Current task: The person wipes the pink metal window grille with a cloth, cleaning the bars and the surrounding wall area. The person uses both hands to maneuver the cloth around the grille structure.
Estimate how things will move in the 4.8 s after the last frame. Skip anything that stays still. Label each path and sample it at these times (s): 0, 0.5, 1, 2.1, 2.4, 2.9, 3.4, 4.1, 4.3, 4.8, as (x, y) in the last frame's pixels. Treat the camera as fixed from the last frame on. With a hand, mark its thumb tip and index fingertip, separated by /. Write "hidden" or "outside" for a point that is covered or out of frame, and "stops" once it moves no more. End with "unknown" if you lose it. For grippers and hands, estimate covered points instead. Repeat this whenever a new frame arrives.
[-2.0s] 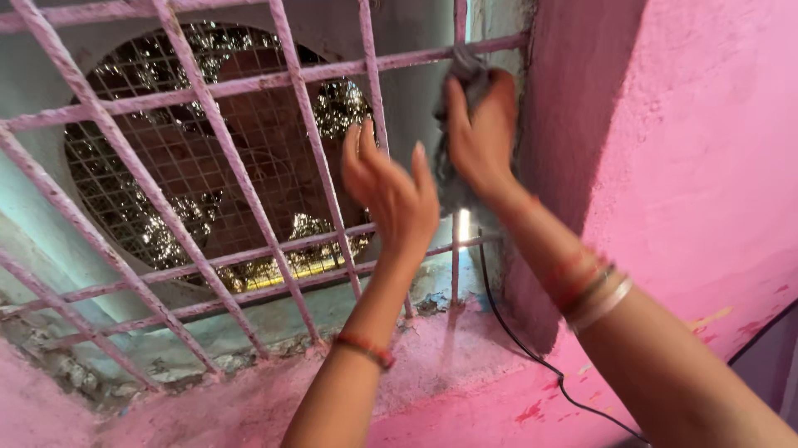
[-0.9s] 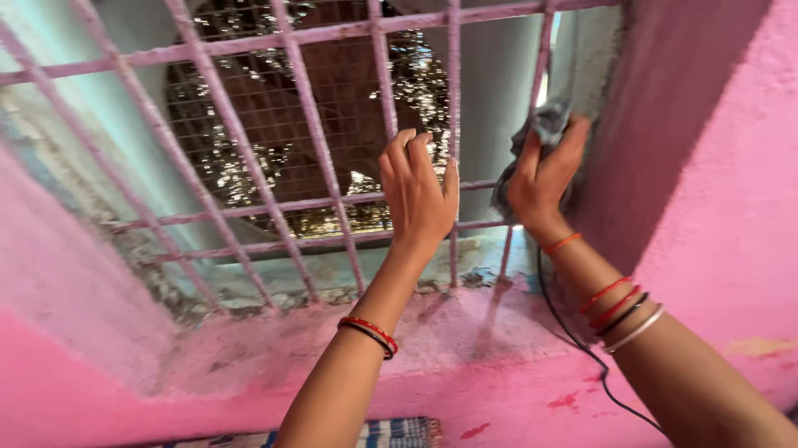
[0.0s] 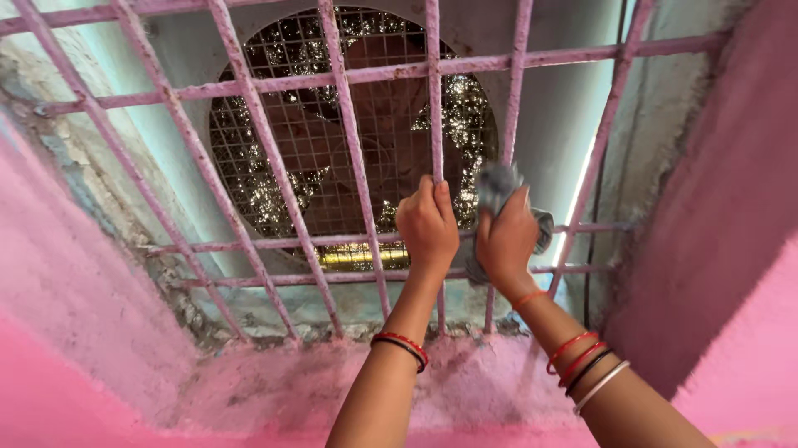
grey striped cloth: (501, 205) (469, 180) (404, 146) (410, 126) (421, 170) (428, 174) (424, 188) (426, 131) (437, 204) (423, 139)
left hand: (443, 180)/(440, 192) (461, 177)/(443, 158) (432, 121)/(410, 123) (433, 113)/(409, 105) (437, 151)/(416, 139) (438, 156)/(411, 143) (438, 174)/(417, 169) (441, 114)/(422, 112) (444, 191)/(425, 188) (434, 114)/(417, 119)
right hand: (487, 201)/(512, 183) (474, 173)/(468, 159) (481, 119)/(481, 138) (482, 103)/(483, 116) (484, 101)/(486, 117) (485, 93)/(489, 117) (485, 95)/(489, 119) (501, 98)/(496, 125) (498, 94)/(491, 118) (494, 96)/(489, 122)

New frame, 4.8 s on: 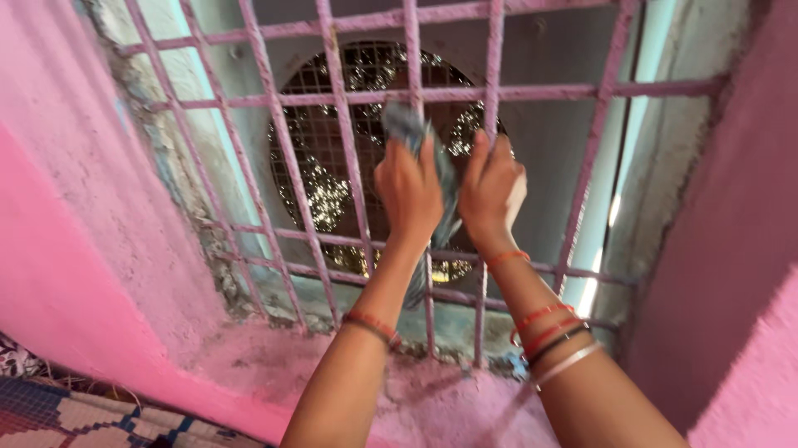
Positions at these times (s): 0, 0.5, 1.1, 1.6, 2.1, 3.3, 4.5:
grey striped cloth: (420, 162) (431, 237) (331, 212) (366, 166) (357, 220) (386, 204) (338, 295)
left hand: (429, 141)/(419, 144) (432, 232)/(421, 232) (304, 153)/(301, 145) (386, 142)/(378, 147) (383, 182)/(340, 163) (376, 122)/(372, 140) (320, 234)/(325, 221)
right hand: (482, 133)/(484, 155) (485, 129)/(485, 154) (445, 139)/(473, 127) (440, 119)/(446, 140) (440, 118)/(449, 140) (434, 124)/(443, 144) (341, 320)/(364, 285)

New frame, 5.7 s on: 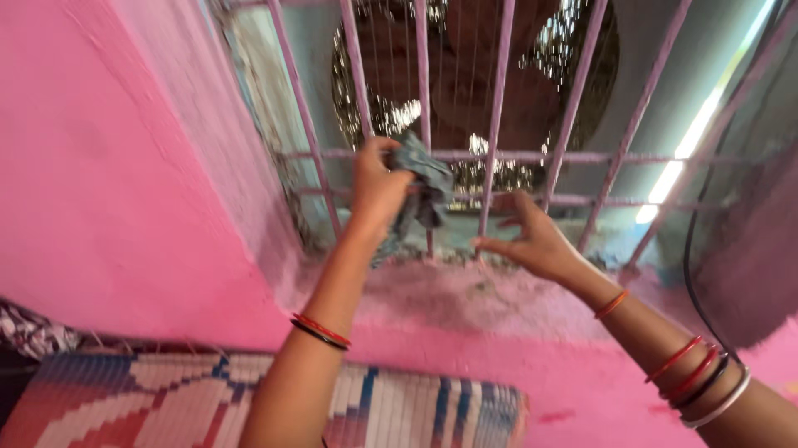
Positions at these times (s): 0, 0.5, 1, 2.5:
grey striped cloth: (419, 187) (434, 63) (433, 9) (415, 24)
left hand: (412, 172)/(404, 145) (370, 61)/(341, 46) (369, 44)/(369, 63) (369, 46)/(366, 65)
right hand: (479, 241)/(499, 191) (466, 37)/outside (418, 5)/outside outside

